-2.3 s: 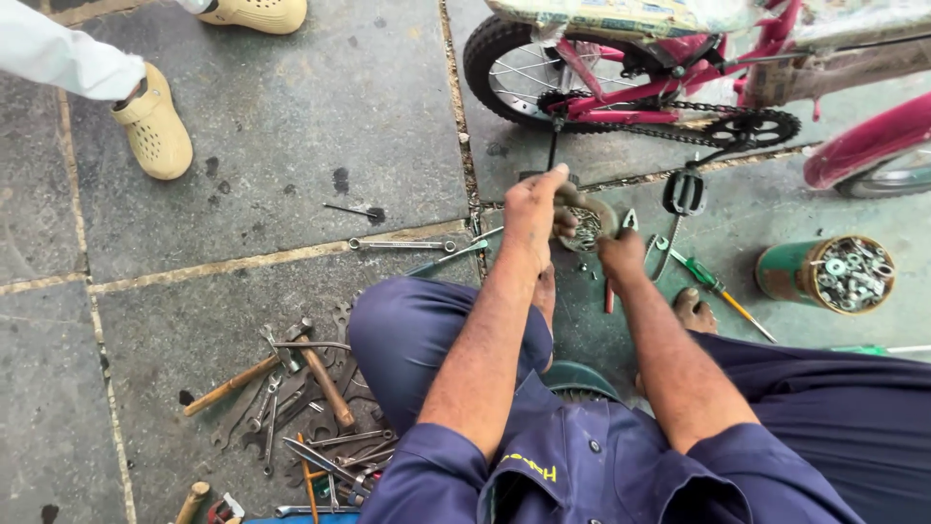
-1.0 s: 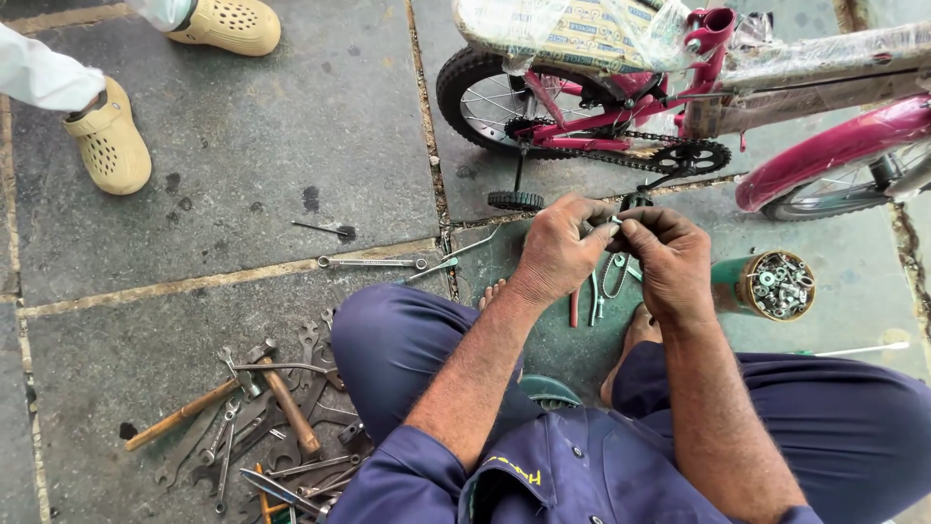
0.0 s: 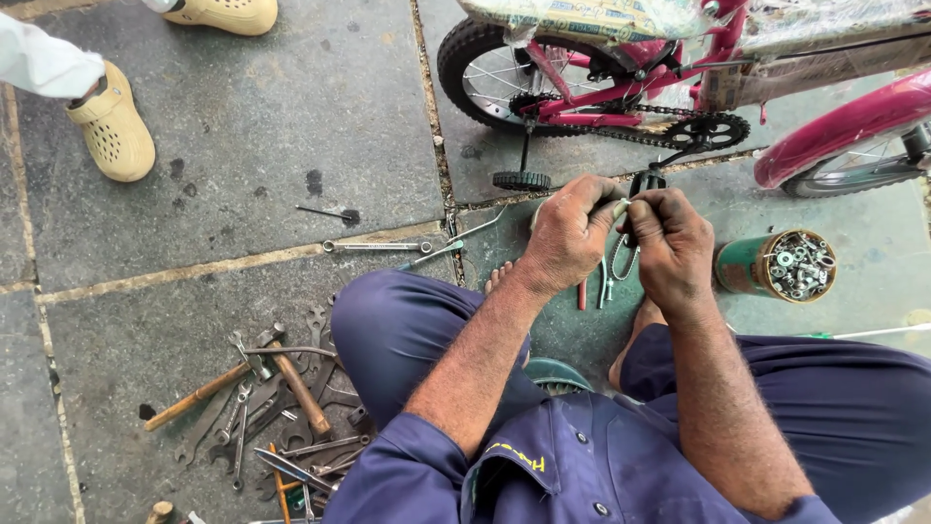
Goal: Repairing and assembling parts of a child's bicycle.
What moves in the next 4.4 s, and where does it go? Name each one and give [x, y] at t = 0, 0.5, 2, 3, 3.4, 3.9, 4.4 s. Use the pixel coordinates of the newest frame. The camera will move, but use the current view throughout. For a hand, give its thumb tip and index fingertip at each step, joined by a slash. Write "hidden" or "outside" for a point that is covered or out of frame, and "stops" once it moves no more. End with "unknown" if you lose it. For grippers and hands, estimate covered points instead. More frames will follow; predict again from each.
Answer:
small silver bolt: [621, 207] [617, 199] [627, 198] [499, 119] [486, 118] [476, 109] [475, 106]
left hand: [619, 204]/[617, 195] [612, 186]/[610, 194] [591, 208]/[606, 202] [486, 126]/[498, 131] [470, 125]/[484, 134] [460, 118]/[476, 125] [458, 112]/[474, 123]
right hand: [634, 204]/[633, 206] [630, 196]/[633, 194] [633, 212]/[645, 200] [598, 251]/[591, 244] [544, 275]/[528, 263] [551, 266]/[535, 264] [583, 234]/[576, 227]

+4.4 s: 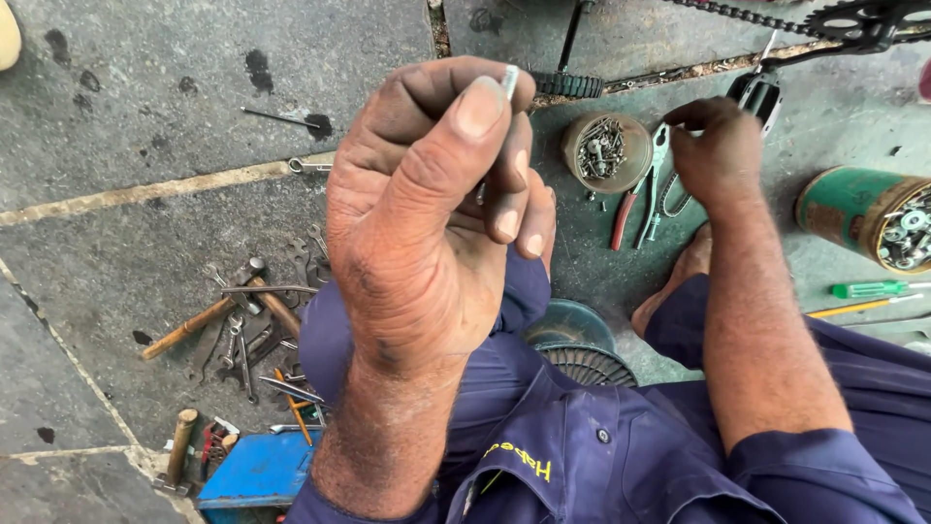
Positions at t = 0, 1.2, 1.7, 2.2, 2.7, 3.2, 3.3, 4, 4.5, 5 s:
small silver bolt: [509, 82] [546, 95] [545, 100] [545, 99] [546, 96] [552, 90] [554, 84] [556, 104] [550, 114] [577, 111]
left hand: [463, 107]/[504, 123] [496, 140]/[529, 158] [493, 146]/[528, 165] [495, 134]/[532, 136] [503, 117]/[536, 128] [510, 113]/[543, 120] [507, 108]/[540, 118] [511, 128]/[544, 138] [504, 136]/[537, 147] [533, 142]/[564, 152]
right hand: [671, 135]/[664, 122] [663, 177]/[659, 174] [673, 178]/[670, 164] [599, 168]/[589, 159] [645, 144]/[624, 124] [630, 175]/[621, 175] [654, 163]/[631, 161] [606, 159]/[605, 153] [602, 146]/[604, 146] [600, 148]/[605, 149]

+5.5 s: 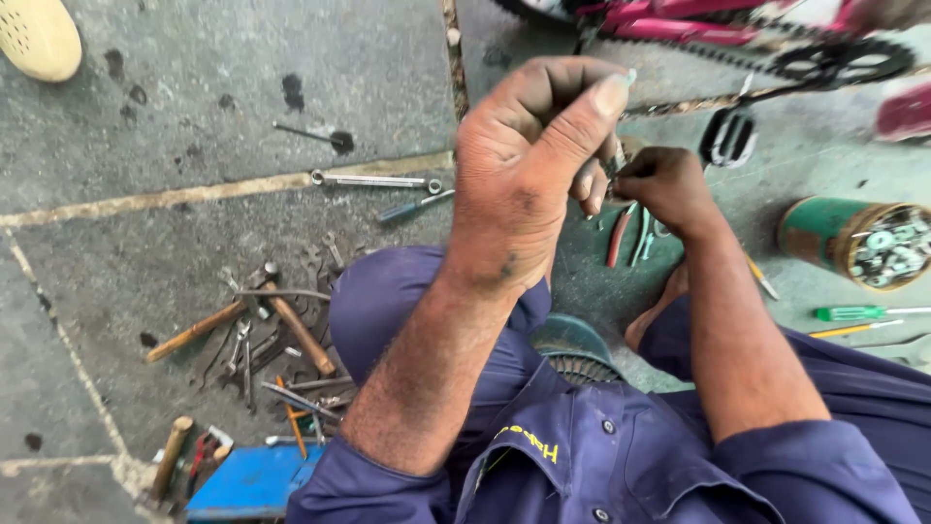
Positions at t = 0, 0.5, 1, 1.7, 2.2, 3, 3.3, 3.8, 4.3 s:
small silver bolt: [628, 79] [727, 224] [743, 230] [750, 221] [762, 217] hidden hidden hidden hidden
small metal nut: [612, 186] [761, 238] [749, 239] [757, 221] [768, 210] hidden hidden hidden hidden
left hand: [608, 95]/[621, 98] [714, 216]/[718, 207] [733, 229]/[728, 215] [736, 225]/[737, 212] [738, 222]/[745, 208] [740, 221]/[750, 203] [740, 215]/[753, 198] [751, 225]/[749, 203] [743, 221]/[755, 202]
right hand: [624, 183]/[627, 177] [785, 254]/[798, 221] [739, 256]/[764, 233] [761, 229]/[753, 228] [801, 193]/[751, 221] [801, 193]/[771, 206] [792, 196]/[770, 203] [803, 194]/[769, 211] [805, 181]/[762, 203]

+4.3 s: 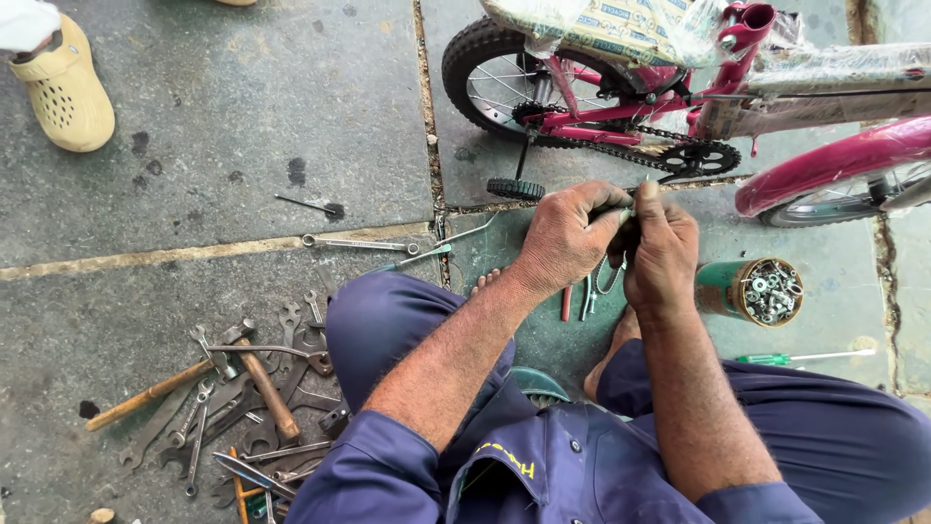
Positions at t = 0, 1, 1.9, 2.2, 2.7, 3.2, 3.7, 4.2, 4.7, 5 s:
small translucent plastic cup of screws: [543, 235] [543, 235] [543, 235] [556, 240] [550, 243] [542, 220] [263, 230] [277, 279] [330, 268] [330, 268]
left hand: [623, 213]/[627, 202] [543, 271]/[535, 275] [535, 207]/[544, 220] [552, 198]/[555, 211] [538, 223]/[521, 230] [514, 197]/[521, 192] [252, 251]/[251, 241] [274, 290]/[274, 305] [601, 205]/[593, 180] [649, 220]/[647, 212]
right hand: [651, 191]/[633, 210] [597, 275]/[589, 268] [566, 311]/[563, 306] [570, 311]/[565, 303] [568, 309]/[563, 303] [566, 301]/[561, 295] [576, 311]/[568, 303] [578, 301]/[572, 295] [658, 210]/[651, 205] [668, 208]/[662, 198]

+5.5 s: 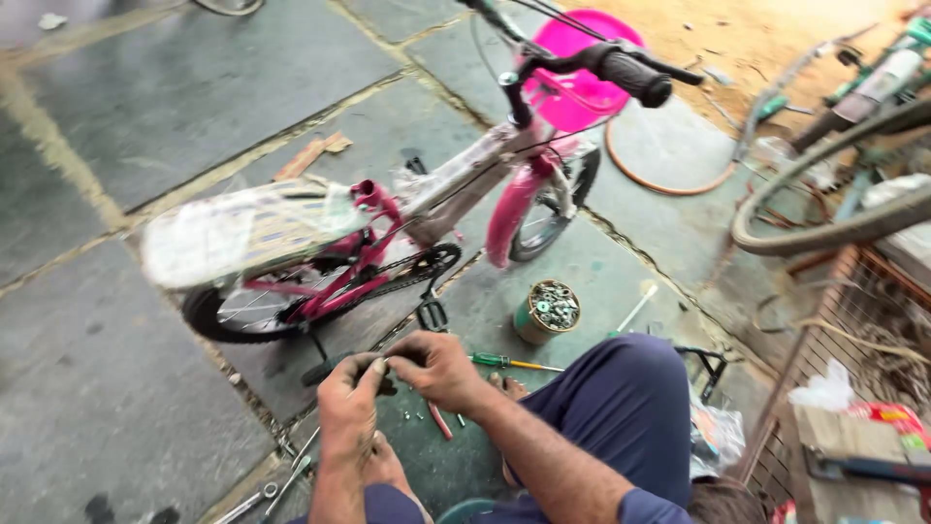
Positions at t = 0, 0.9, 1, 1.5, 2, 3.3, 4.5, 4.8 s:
left hand: [379, 362]/[384, 358] [378, 358]/[388, 362] [376, 356]/[386, 361] [377, 356]/[386, 361] [378, 357]/[382, 361] [360, 355]/[345, 342] [353, 355]/[348, 341] [352, 355]/[347, 341]
right hand: [393, 362]/[391, 353] [389, 373]/[389, 375] [391, 373]/[390, 376] [394, 365]/[392, 369] [394, 366]/[392, 368] [367, 334]/[372, 336] [351, 331]/[351, 336] [350, 332]/[353, 331]

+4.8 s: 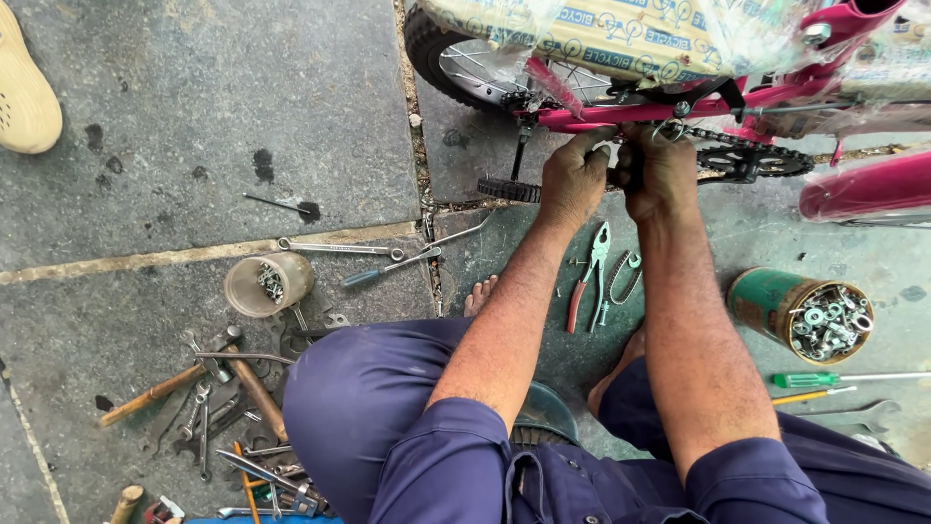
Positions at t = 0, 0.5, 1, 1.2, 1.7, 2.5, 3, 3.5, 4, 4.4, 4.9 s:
left hand: [606, 150]/[612, 128] [608, 136]/[616, 125] [611, 135]/[616, 126] [618, 141]/[625, 122] [613, 147]/[628, 119] [613, 154]/[624, 118] [611, 155]/[625, 119] [610, 157]/[626, 122] [603, 162]/[617, 130] [572, 211]/[570, 222] [554, 204]/[547, 206]
right hand: [631, 124]/[634, 126] [632, 116]/[638, 117] [635, 124]/[631, 124] [635, 157]/[630, 124] [634, 138]/[625, 140] [629, 136]/[629, 132] [626, 138]/[629, 134] [623, 135]/[632, 136] [625, 149]/[628, 150] [603, 232]/[603, 232] [559, 269]/[566, 258]

